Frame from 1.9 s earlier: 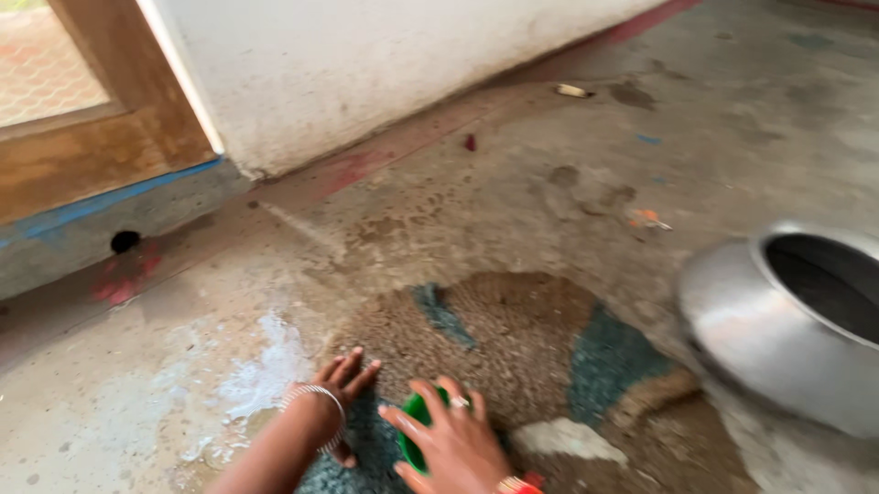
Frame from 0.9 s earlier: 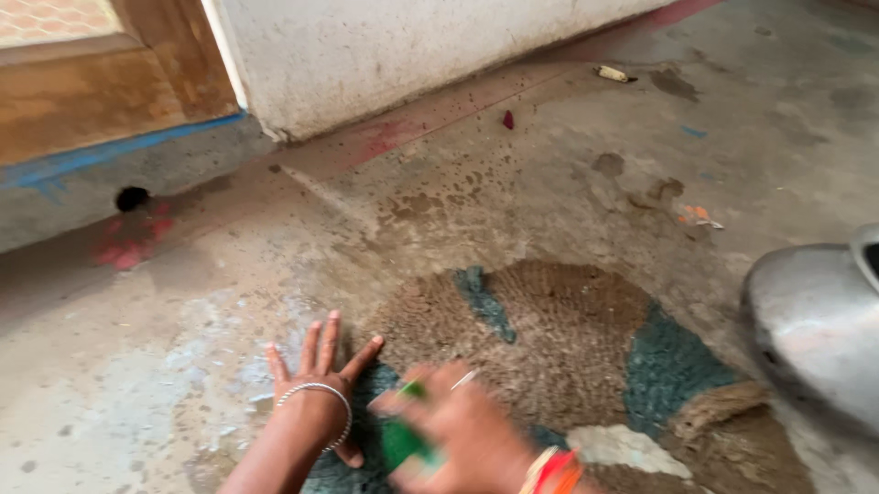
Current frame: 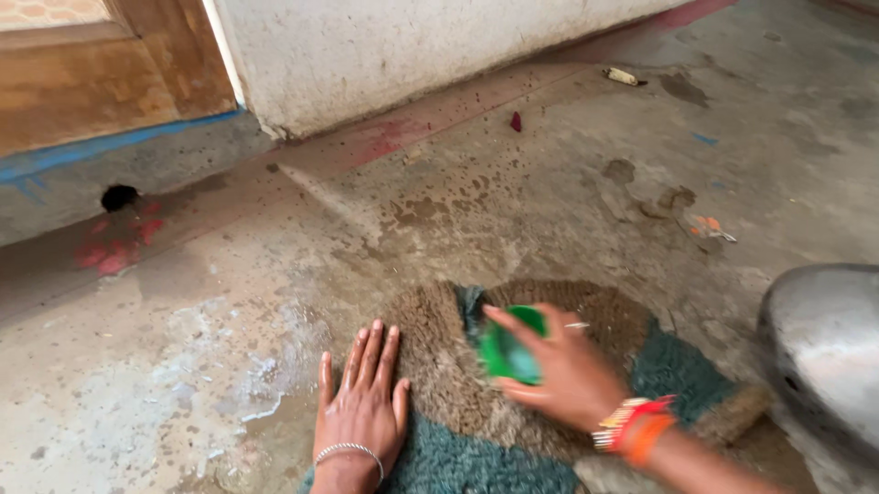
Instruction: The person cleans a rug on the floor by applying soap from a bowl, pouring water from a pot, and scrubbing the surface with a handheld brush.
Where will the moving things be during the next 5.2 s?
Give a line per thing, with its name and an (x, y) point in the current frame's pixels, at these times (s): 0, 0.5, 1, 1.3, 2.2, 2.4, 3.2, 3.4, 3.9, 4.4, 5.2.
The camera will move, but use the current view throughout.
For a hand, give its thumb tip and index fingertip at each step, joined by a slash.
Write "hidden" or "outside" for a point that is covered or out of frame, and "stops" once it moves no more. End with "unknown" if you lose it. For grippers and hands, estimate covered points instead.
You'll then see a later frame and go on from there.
green soap bowl: (515, 347) (501, 318) (439, 309) (442, 291) (424, 356) (411, 307) (523, 313) (445, 442) (488, 411) (769, 449) outside
left hand: (405, 380)/(393, 322) (386, 402)/(384, 340) (373, 419)/(384, 329) (366, 418)/(380, 330) (370, 433)/(366, 325) (372, 433)/(366, 324) (357, 435)/(359, 325) (356, 432)/(357, 322) (368, 366)/(363, 314) (580, 466)/(567, 430) outside
right hand: (501, 377)/(497, 296) (464, 360)/(473, 302) (422, 340)/(435, 270) (416, 337)/(436, 270) (398, 389)/(396, 312) (391, 352)/(396, 284) (482, 348)/(507, 303) (436, 478)/(434, 396) (469, 457)/(458, 367) outside/(727, 408) outside

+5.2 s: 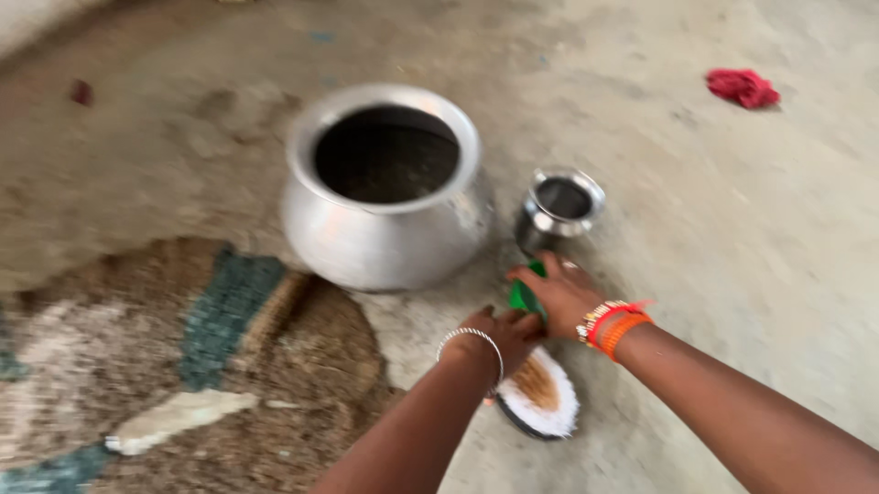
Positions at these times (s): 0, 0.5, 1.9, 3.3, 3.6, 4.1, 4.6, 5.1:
oval scrub brush: (536, 391) (491, 340) (259, 369) (62, 301) (15, 391) (69, 246) (45, 376) (3, 404)
left hand: (479, 398)/(533, 335) (447, 389)/(464, 290) (210, 465)/(164, 391) outside outside outside outside outside
right hand: (535, 344)/(510, 273) (511, 266)/(532, 276) (290, 394)/(228, 330) (45, 362)/(77, 299) (9, 420)/(23, 352) (40, 307)/(64, 240) (32, 384)/(63, 329) (30, 437)/outside

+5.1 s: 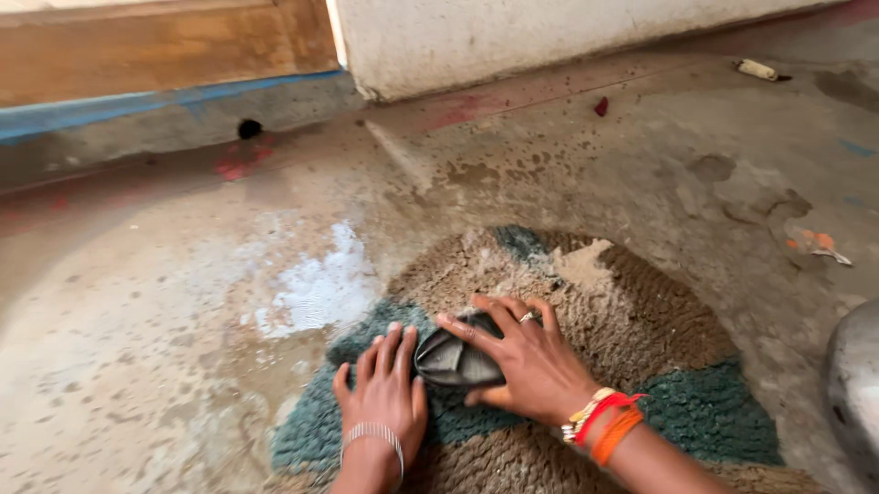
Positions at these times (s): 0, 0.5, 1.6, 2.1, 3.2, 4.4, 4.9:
oval scrub brush: (464, 351) (478, 361) (455, 415) (348, 342) (433, 300) (410, 264) (428, 296)
left hand: (416, 377)/(405, 327) (507, 409)/(487, 316) (450, 428)/(439, 366) (384, 358)/(376, 314) (452, 325)/(438, 246) (428, 305)/(415, 256) (429, 299)/(423, 261)
right hand: (464, 389)/(468, 298) (491, 417)/(526, 350) (506, 410)/(513, 344) (505, 407)/(514, 345) (461, 398)/(504, 321) (471, 463)/(519, 349) (471, 458)/(522, 356)

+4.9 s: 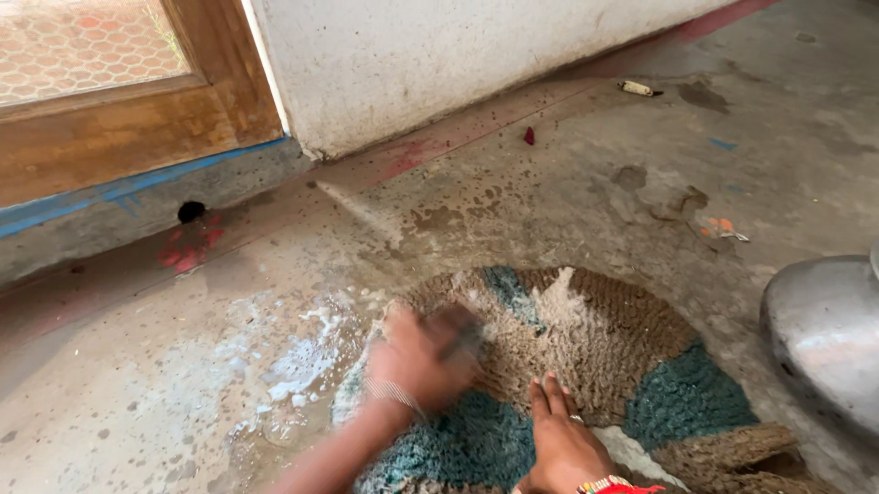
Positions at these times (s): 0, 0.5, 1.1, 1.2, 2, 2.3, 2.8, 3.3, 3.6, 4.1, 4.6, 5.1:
oval scrub brush: (450, 343) (477, 396) (345, 301) (387, 308) (351, 288) (379, 311) (448, 345) (414, 426) stops
round brown and teal rug: (563, 398) (563, 398) (563, 398) (563, 398) (563, 398) (563, 398) (563, 398) (563, 398) (578, 481) outside (549, 468) (544, 437)
left hand: (451, 345)/(432, 308) (468, 399)/(468, 343) (390, 321)/(370, 279) (407, 330)/(392, 292) (395, 305)/(377, 266) (400, 340)/(392, 314) (474, 380)/(456, 300) (433, 446)/(412, 377) (420, 486)/(400, 405) outside/(393, 436) (586, 479)/(602, 408) (550, 403)/(551, 372)
right hand: (524, 492)/(540, 379) (522, 491)/(539, 379) (524, 478)/(532, 384) (524, 472)/(532, 384) (520, 492)/(534, 386) (510, 487)/(560, 383) (514, 477)/(545, 378) (541, 471)/(562, 415) outside/(561, 441) outside/(561, 469) outside/(666, 433) (628, 467)/(647, 406)

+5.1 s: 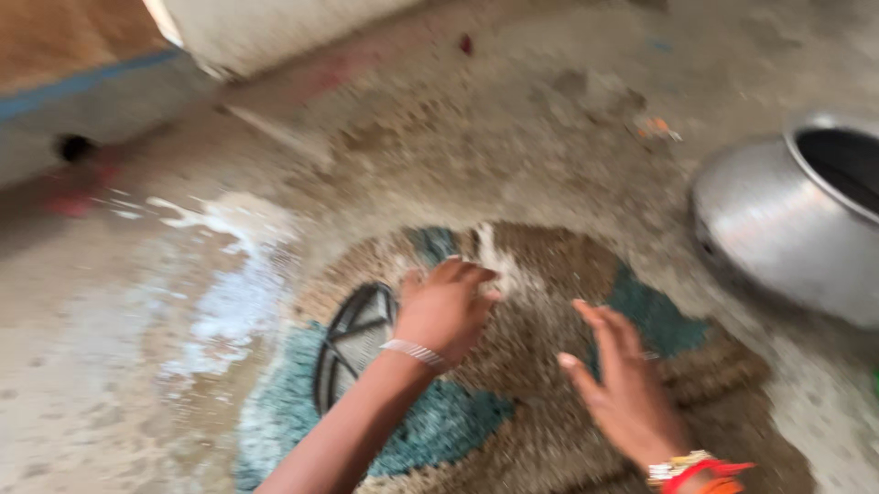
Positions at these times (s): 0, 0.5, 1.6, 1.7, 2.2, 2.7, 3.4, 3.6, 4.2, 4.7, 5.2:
oval scrub brush: (357, 350) (350, 371) (311, 292) (349, 235) (355, 213) (348, 344) (464, 250) (371, 360) (550, 212) (514, 287) (552, 281)
left hand: (483, 312)/(484, 283) (309, 354)/(283, 304) (307, 350)/(279, 303) (302, 348)/(276, 295) (300, 350)/(271, 298) (302, 355)/(272, 302) (339, 341)/(314, 291) (323, 340)/(301, 290) (332, 281)/(318, 269) (450, 314)/(430, 303) (724, 210)/(721, 179)
right hand: (557, 360)/(575, 303) (304, 364)/(349, 266) (316, 297)/(292, 261) (339, 267)/(323, 230) (341, 268)/(333, 223) (358, 330)/(336, 273) (427, 268)/(440, 220) (381, 379)/(367, 317) (567, 262)/(480, 177) (504, 312)/(478, 255) (799, 139)/(793, 133)

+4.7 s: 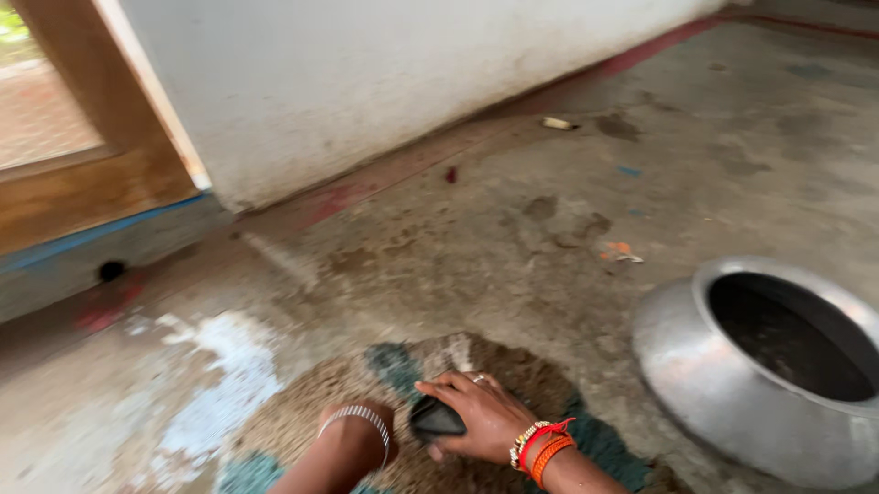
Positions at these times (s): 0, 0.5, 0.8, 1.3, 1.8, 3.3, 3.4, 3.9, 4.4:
oval scrub brush: (439, 419) (474, 415) (474, 415) (474, 415) (474, 415) (474, 415) (474, 415) (468, 408) (415, 451)
small steel pot: hidden outside outside outside (789, 317) (657, 244) (589, 275) (557, 310) (555, 321)
left hand: (394, 437)/(382, 424) (637, 352)/(637, 320) (796, 334)/(761, 308) (767, 341)/(736, 306) (711, 267)/(665, 252) (503, 262)/(509, 264) (495, 302)/(495, 292) (470, 457)/(468, 376) (441, 336)/(439, 344)
right hand: (441, 439)/(421, 381) (696, 290)/(692, 284) outside outside (743, 315)/(732, 294) (650, 248)/(644, 221) (594, 274)/(591, 247) (567, 310)/(573, 290) (543, 300)/(540, 304)

